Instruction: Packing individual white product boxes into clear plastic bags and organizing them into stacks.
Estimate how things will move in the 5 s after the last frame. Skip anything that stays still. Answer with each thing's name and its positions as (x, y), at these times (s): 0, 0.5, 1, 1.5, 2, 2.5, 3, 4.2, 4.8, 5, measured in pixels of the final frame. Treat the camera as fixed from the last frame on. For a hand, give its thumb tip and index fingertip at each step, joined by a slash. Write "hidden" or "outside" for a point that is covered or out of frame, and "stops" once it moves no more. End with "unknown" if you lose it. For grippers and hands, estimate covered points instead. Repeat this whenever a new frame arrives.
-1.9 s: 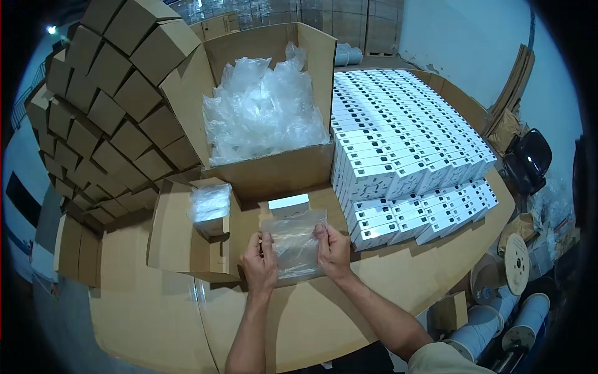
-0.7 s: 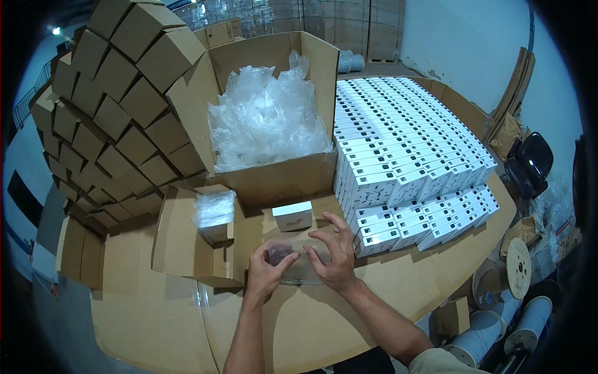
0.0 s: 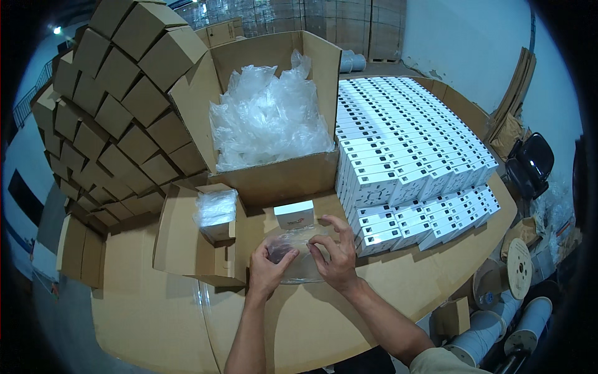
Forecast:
white product box: (294, 215) (294, 215) (294, 215) (294, 215) (293, 215) (294, 214) (295, 202) (300, 224) (294, 234) (289, 227)
left hand: (297, 251)/(289, 240) (296, 251)/(285, 239) (303, 262)/(289, 243) (303, 263)/(290, 243) (301, 266)/(288, 247) (299, 264)/(286, 246) (300, 267)/(287, 246) (297, 259)/(282, 243) (288, 242)/(286, 241) (280, 236)/(280, 236)
right hand: (311, 247)/(315, 240) (305, 252)/(302, 239) (295, 250)/(293, 241) (329, 211)/(321, 199) (312, 221)/(311, 202) (312, 218)/(312, 205) (315, 214)/(323, 203) (319, 219)/(325, 209) (312, 222)/(316, 212) (306, 225)/(305, 219)

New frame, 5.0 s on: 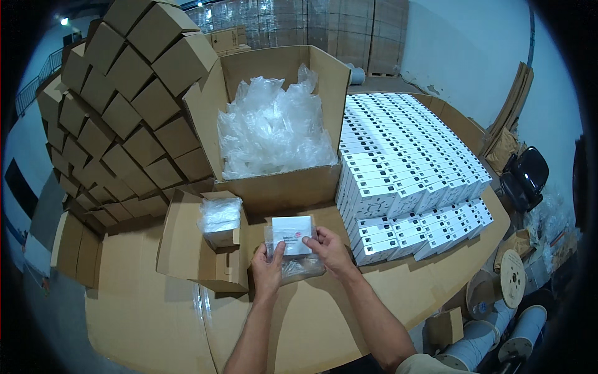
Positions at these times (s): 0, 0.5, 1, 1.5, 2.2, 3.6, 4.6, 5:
clear plastic bag: (294, 256) (297, 251) (303, 257) (301, 246) (297, 247) (299, 250) (308, 245) (302, 248)
white product box: (292, 236) (296, 239) (302, 254) (301, 248) (299, 249) (303, 251) (311, 245) (303, 249)
left hand: (282, 244)/(282, 245) (281, 240)/(283, 239) (277, 237)/(282, 230) (272, 240)/(280, 228) (295, 248)/(291, 240) (284, 241)/(274, 250) (307, 256)/(308, 244) (297, 251)/(292, 239)
right hand: (308, 235)/(307, 229) (311, 234)/(308, 235) (319, 227)/(307, 227) (329, 225)/(312, 223) (308, 249)/(305, 237) (321, 243)/(315, 231) (310, 245)/(305, 240) (312, 243)/(307, 238)

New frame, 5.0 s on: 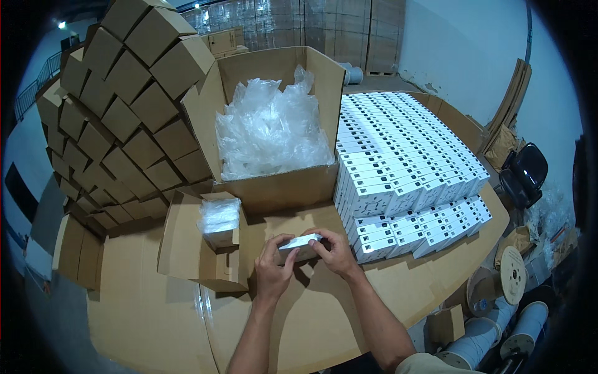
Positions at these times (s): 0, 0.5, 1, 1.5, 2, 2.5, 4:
clear plastic bag: (300, 247) (293, 251) (210, 230) (216, 235) (218, 235) (214, 237) (220, 238)
white product box: (301, 248) (294, 251) (211, 232) (218, 237) (218, 237) (215, 239) (222, 241)
left hand: (296, 250)/(290, 238) (295, 256)/(284, 242) (302, 336)/(286, 312) (300, 332)/(285, 309) (299, 334)/(286, 311) (295, 309)/(283, 287) (294, 248)/(286, 226)
right hand: (310, 242)/(305, 237) (315, 250)/(307, 239) (237, 232)/(234, 219) (241, 236)/(235, 224) (236, 232)/(223, 224) (225, 250)/(231, 236) (430, 270)/(430, 259)

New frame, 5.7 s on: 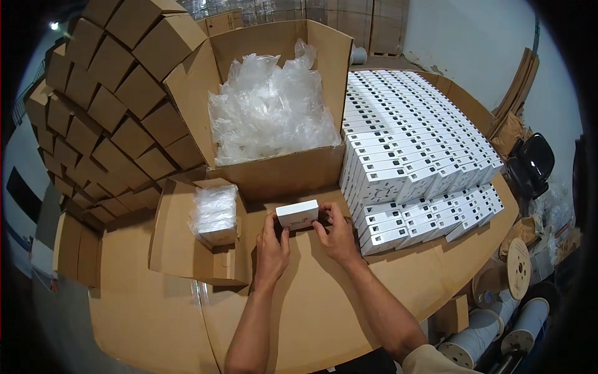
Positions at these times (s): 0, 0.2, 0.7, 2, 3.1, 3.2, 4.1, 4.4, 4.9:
clear plastic bag: hidden hidden hidden (286, 172) (309, 261) (313, 260) (313, 259) (314, 269) (308, 251)
left hand: (284, 229)/(276, 213) (285, 231)/(275, 211) (267, 143)/(259, 132) (272, 188)/(268, 166) (285, 246)/(288, 252) (287, 247)/(289, 254) (281, 252)/(280, 259) (300, 262)/(296, 253) (291, 252)/(287, 256)
right hand: (315, 223)/(323, 208) (317, 225)/(322, 208) (325, 225)/(325, 204) (328, 230)/(327, 214) (329, 232)/(323, 245) (331, 232)/(327, 244) (345, 227)/(336, 237) (323, 238)/(313, 247) (330, 230)/(323, 226)

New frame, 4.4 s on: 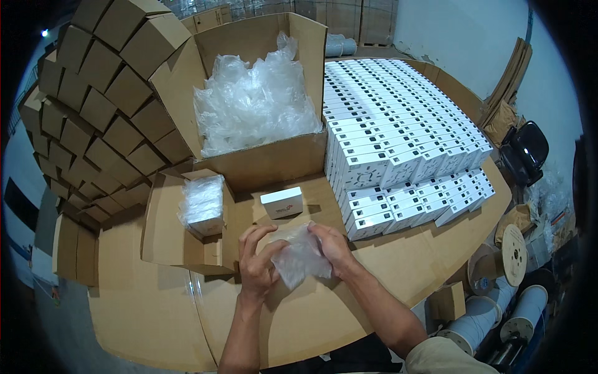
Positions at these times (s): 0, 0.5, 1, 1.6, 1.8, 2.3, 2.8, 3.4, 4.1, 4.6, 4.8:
clear plastic bag: (301, 256) (294, 238) (304, 231) (286, 240) (284, 240) (289, 246) (290, 252) (286, 250) (290, 246) (289, 244) (283, 245)
left hand: (286, 249)/(281, 240) (277, 240)/(274, 244) (278, 253)/(271, 259) (267, 235)/(269, 247) (259, 234)/(264, 244) (261, 236)/(267, 241) (258, 232)/(264, 234) (250, 232)/(257, 233) (289, 247)/(274, 233) (290, 246)/(276, 233) (286, 243)/(271, 233)
right hand: (310, 225)/(301, 235) (314, 217)/(308, 213) (338, 208)/(328, 217) (310, 218)/(309, 219) (294, 228)/(301, 220) (313, 213)/(302, 213) (302, 223)/(296, 224) (303, 226)/(302, 234) (303, 210)/(305, 193) (298, 229)/(297, 220) (297, 234)/(297, 229)

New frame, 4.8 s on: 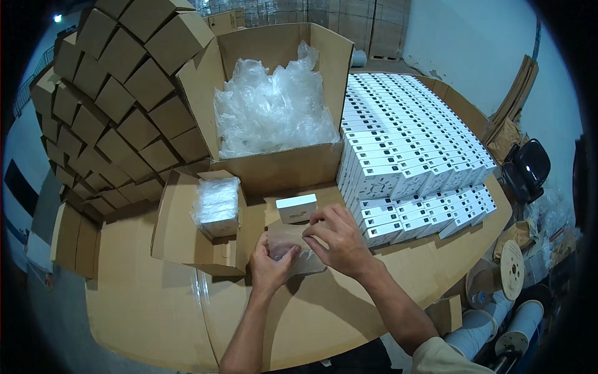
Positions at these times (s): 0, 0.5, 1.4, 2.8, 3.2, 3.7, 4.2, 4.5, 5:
white product box: (296, 209) (296, 209) (296, 209) (300, 188) (299, 200) (297, 221) (290, 226) (292, 229) (300, 242)
clear plastic bag: (295, 249) (289, 250) (297, 255) (292, 244) (292, 244) (293, 249) (294, 247) (293, 239) (299, 237)
left hand: (298, 248)/(283, 237) (302, 254)/(288, 241) (311, 264)/(297, 241) (300, 262)/(285, 243) (301, 261)/(286, 243) (301, 260)/(286, 242) (284, 236)/(283, 234) (286, 234)/(283, 232) (270, 226)/(282, 226)
right hand: (311, 239)/(312, 234) (306, 246)/(302, 240) (305, 256)/(290, 243) (319, 203)/(329, 192) (322, 205)/(329, 197) (317, 212)/(320, 205) (313, 213)/(314, 206) (305, 224)/(301, 222) (317, 214)/(305, 215)

